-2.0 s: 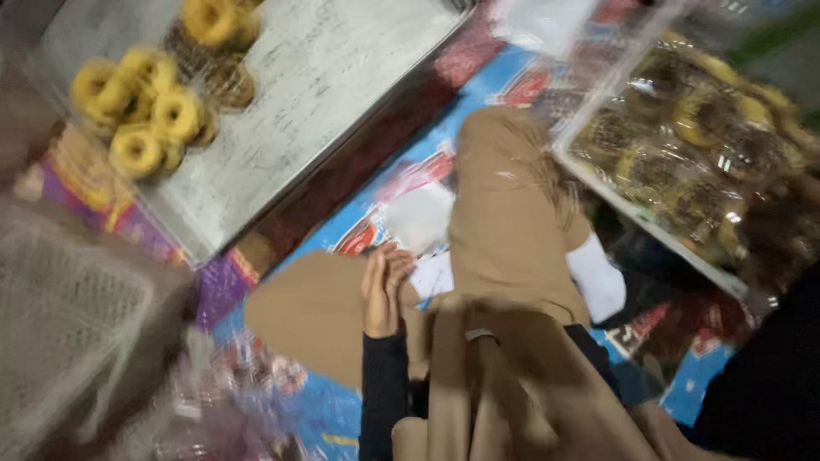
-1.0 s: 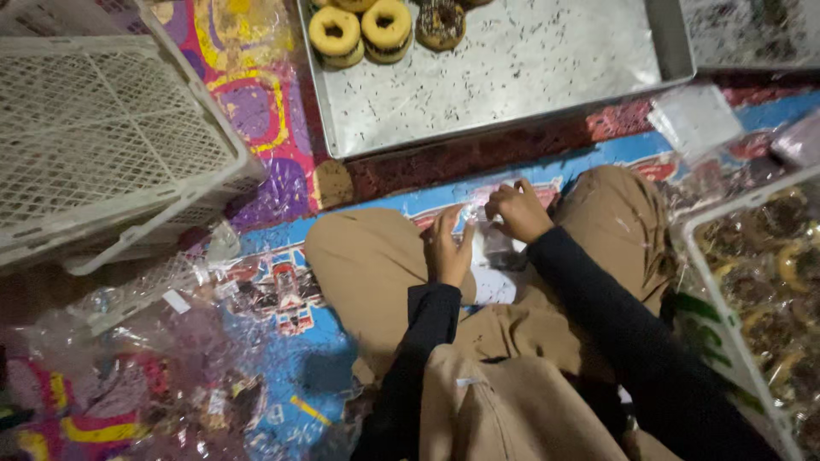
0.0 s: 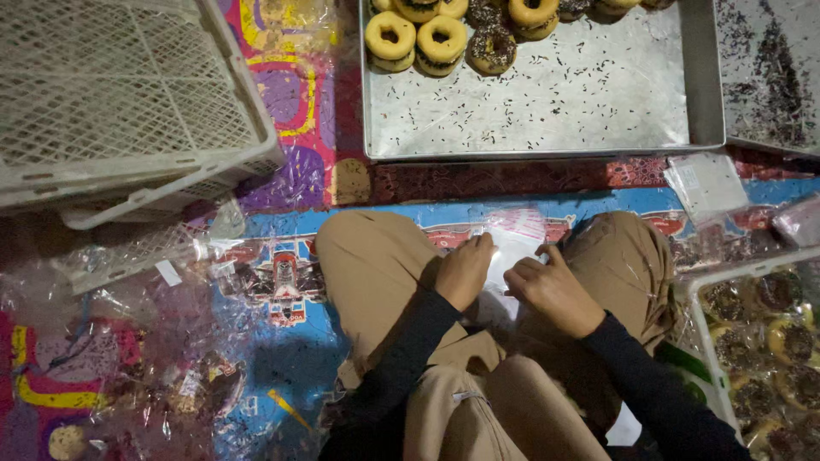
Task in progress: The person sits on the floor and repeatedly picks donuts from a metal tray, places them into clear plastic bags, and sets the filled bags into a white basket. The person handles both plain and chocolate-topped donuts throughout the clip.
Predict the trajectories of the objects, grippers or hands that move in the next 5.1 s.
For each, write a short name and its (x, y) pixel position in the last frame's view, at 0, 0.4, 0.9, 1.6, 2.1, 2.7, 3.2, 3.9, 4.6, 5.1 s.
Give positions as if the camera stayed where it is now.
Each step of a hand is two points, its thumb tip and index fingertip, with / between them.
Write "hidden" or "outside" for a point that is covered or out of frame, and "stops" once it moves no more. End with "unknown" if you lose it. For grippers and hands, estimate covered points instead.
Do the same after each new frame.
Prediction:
chocolate-topped donut: (418, 5) outside outside (459, 198) (509, 259) (496, 277) (483, 296) (417, 261) (445, 216) (439, 219)
clear plastic bag: (500, 262) (463, 214) (326, 214) (461, 197) (504, 271) (577, 303) (485, 290) (414, 263) (445, 219) (439, 219)
clear plastic bag: hidden hidden hidden hidden hidden hidden hidden hidden (508, 247) (556, 215)
left hand: (493, 255)/(489, 252) (510, 249)/(474, 197) (280, 213)/(288, 196) (409, 198)/(443, 154) (476, 239)/(491, 209) (553, 298)/(551, 295) (468, 282)/(466, 265) (390, 257)/(383, 261) (497, 234)/(484, 217) (559, 268)/(574, 242)
right hand: (514, 294)/(515, 283) (510, 217)/(546, 166) outside (464, 232)/(499, 181) (515, 293)/(512, 277) (574, 313)/(579, 292) (598, 250)/(595, 233) (471, 261)/(480, 260) (516, 246)/(511, 244) (546, 227)/(559, 185)

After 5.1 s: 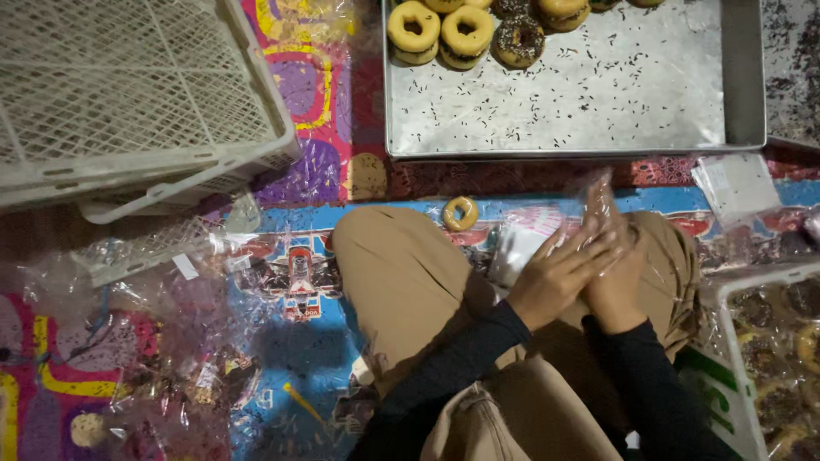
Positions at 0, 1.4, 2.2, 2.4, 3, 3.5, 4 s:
chocolate-topped donut: (460, 214) (460, 214) (460, 214) (460, 214) (460, 214) (460, 214) (572, 280)
chocolate-topped donut: hidden (512, 221) (708, 350) (689, 343) (469, 233) (533, 309) (735, 366)
clear plastic bag: (460, 214) (460, 214) (460, 214) (460, 214) (460, 214) (460, 214) (572, 280)
clear plastic bag: (592, 218) (513, 219) (688, 349) (669, 339) (468, 228) (499, 290) (670, 346)
left hand: (593, 273)/(611, 246) (507, 225)/(476, 167) (658, 374)/(699, 368) (656, 361)/(687, 353) (436, 223)/(424, 222) (466, 245)/(458, 233) (574, 274)/(583, 277)
right hand: (580, 230)/(596, 187) (545, 275)/(572, 232) (670, 363)/(686, 340) (653, 350)/(674, 344) (495, 222)/(491, 227) (522, 320)/(529, 289) (662, 355)/(679, 322)

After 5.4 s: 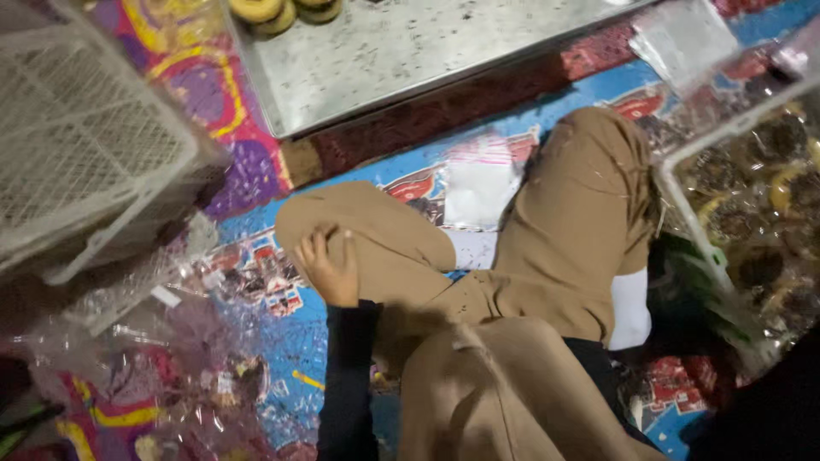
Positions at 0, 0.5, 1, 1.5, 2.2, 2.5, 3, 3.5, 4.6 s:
chocolate sprinkle donut: outside outside outside outside outside (389, 71) (396, 223) hidden (384, 322)
clear plastic bag: hidden (471, 171) (462, 170) (492, 177) (308, 192) (323, 191) (392, 231) (437, 263) (376, 324)
left hand: (350, 234)/(337, 224) (474, 251)/(455, 227) (492, 225)/(478, 196) (508, 190)/(515, 171) (290, 198)/(300, 184) (296, 196)/(316, 168) (382, 227)/(357, 175) (429, 223)/(435, 202) (352, 265)/(345, 247)

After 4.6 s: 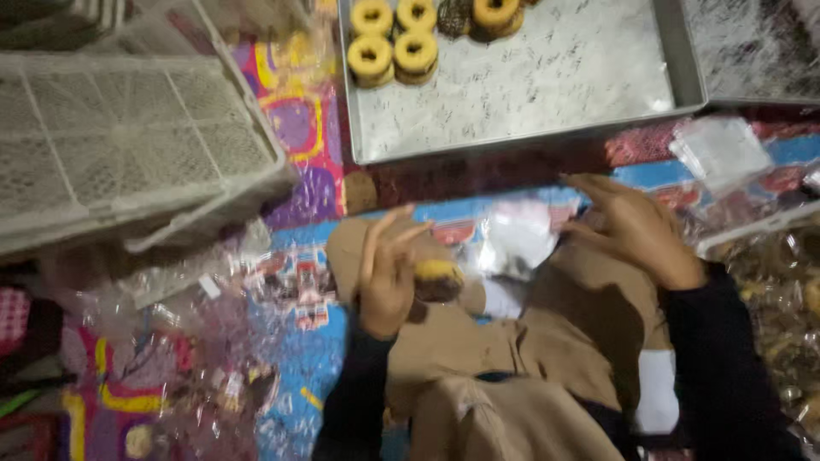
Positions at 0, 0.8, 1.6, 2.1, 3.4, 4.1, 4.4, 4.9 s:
chocolate sprinkle donut: (436, 278) (446, 200) (441, 212) stops
golden donut with chocolate side: (414, 50) (414, 50) (414, 50) (413, 43) (489, 232) (505, 234) (425, 235) (423, 231)
clear plastic bag: (433, 273) (441, 203) (441, 212) stops
clear plastic bag: hidden (508, 231) (541, 222) (360, 209) (478, 235) (515, 244) (423, 223) (420, 230)
left hand: (411, 232)/(408, 217) (425, 205)/(419, 198) (546, 249)/(554, 235) (319, 199)/(326, 190) (464, 211)/(474, 195) (505, 260)/(503, 247) (391, 195)/(393, 190) (404, 229)/(397, 233)
right hand: (557, 245)/(549, 180) (521, 216)/(523, 215) (526, 239)/(521, 203) (396, 50)/(417, 25) (503, 250)/(501, 235) (545, 227)/(553, 205) (484, 224)/(476, 178) (475, 231)/(477, 238)

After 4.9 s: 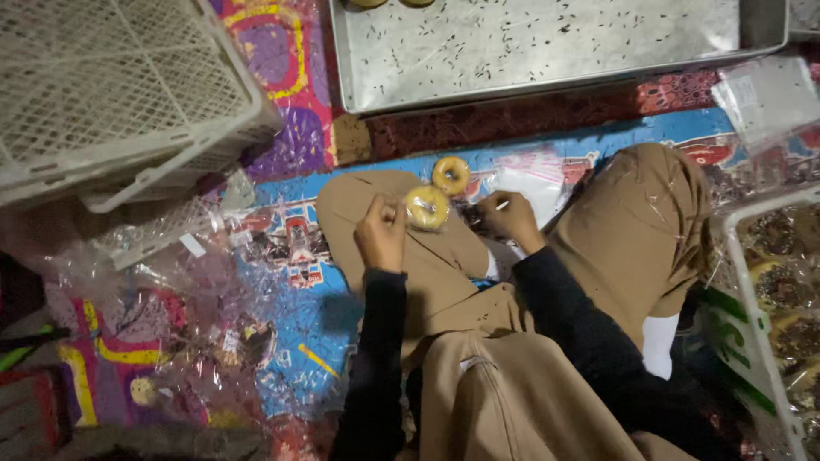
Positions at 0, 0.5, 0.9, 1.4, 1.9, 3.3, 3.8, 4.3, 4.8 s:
chocolate sprinkle donut: (450, 175) (442, 189) (567, 270) (748, 281) outside hidden hidden hidden hidden
golden donut with chocolate side: (425, 207) (525, 262) (580, 273) (747, 287) outside hidden hidden hidden hidden
clear plastic bag: (450, 175) (442, 189) (563, 276) (742, 280) outside hidden hidden hidden hidden
clear plastic bag: (423, 210) (521, 262) (580, 273) (754, 284) outside hidden hidden hidden hidden
clear plastic bag: hidden hidden hidden hidden hidden (515, 195) (521, 220) (426, 160) (354, 137)
left hand: (406, 209)/(399, 213) (448, 211)/(447, 168) (563, 238)/(581, 219) (712, 263)/(703, 253) (703, 226)/(729, 212) (212, 341)/(203, 312) (503, 221)/(475, 192) (383, 140)/(395, 122) (311, 142)/(326, 123)
right hand: (480, 207)/(482, 214) (532, 252)/(532, 246) (583, 289)/(617, 218) (731, 298)/(794, 245) outside (520, 194)/(524, 186) (540, 224)/(525, 216) (459, 188)/(439, 135) (439, 33)/outside

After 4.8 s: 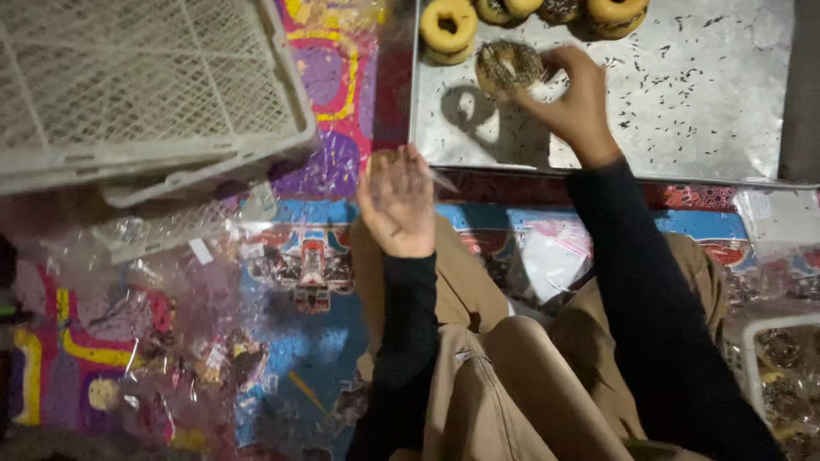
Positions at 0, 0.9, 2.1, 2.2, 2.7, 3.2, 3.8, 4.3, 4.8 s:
chocolate sprinkle donut: (509, 68) (613, 296) (644, 361) (604, 359) (467, 285) (407, 287) (434, 314) (441, 346) (449, 366)
clear plastic bag: (405, 182) (606, 289) (640, 363) (614, 351) (466, 279) (412, 291) (432, 312) (434, 338) (428, 354)
left hand: (361, 180)/(379, 162) (567, 267)/(550, 220) (614, 365)/(625, 361) (578, 338)/(579, 335) (428, 252)/(423, 259) (392, 292)/(384, 294) (408, 290)/(400, 294) (392, 310)/(384, 311) (384, 325)/(381, 321)
right hand: (511, 98)/(538, 65) (650, 336)/(662, 328) (681, 292)/(681, 263) (665, 279)/(663, 244) (494, 270)/(494, 272) (519, 381)/(519, 364) (466, 344)/(472, 307) (443, 331)/(439, 316) (446, 366)/(449, 359)

